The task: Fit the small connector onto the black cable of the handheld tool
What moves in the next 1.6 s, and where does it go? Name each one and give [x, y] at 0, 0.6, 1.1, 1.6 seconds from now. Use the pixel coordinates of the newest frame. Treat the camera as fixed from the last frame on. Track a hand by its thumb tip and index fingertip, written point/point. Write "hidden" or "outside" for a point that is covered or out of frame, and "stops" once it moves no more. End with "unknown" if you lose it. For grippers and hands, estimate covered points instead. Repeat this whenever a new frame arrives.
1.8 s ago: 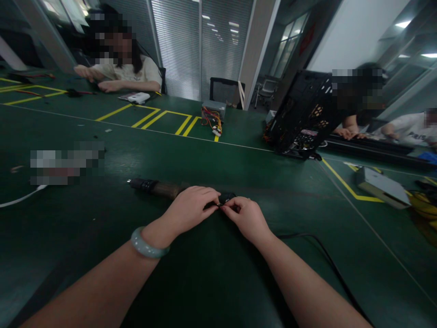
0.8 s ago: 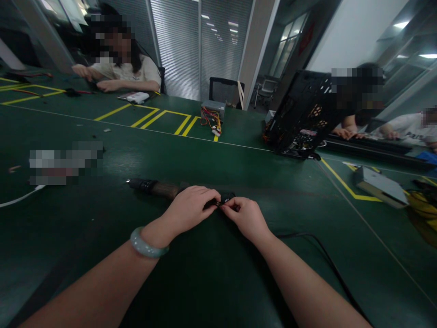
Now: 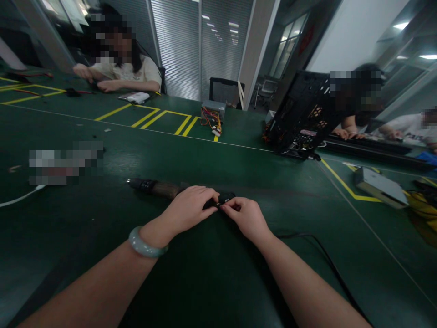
right hand: [224, 207]/[224, 209] [224, 206]/[224, 210] [224, 207]/[225, 207] [222, 203]/[217, 201]

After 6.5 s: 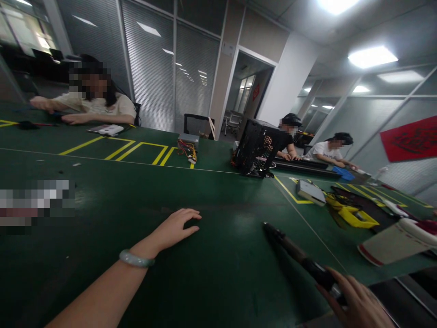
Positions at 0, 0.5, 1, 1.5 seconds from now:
black corded electric screwdriver: hidden [183, 224] [175, 221] [167, 221]
left hand: [197, 229]/[200, 218] [162, 193]/[168, 189] [194, 216]/[196, 208] [203, 233]/[206, 217]

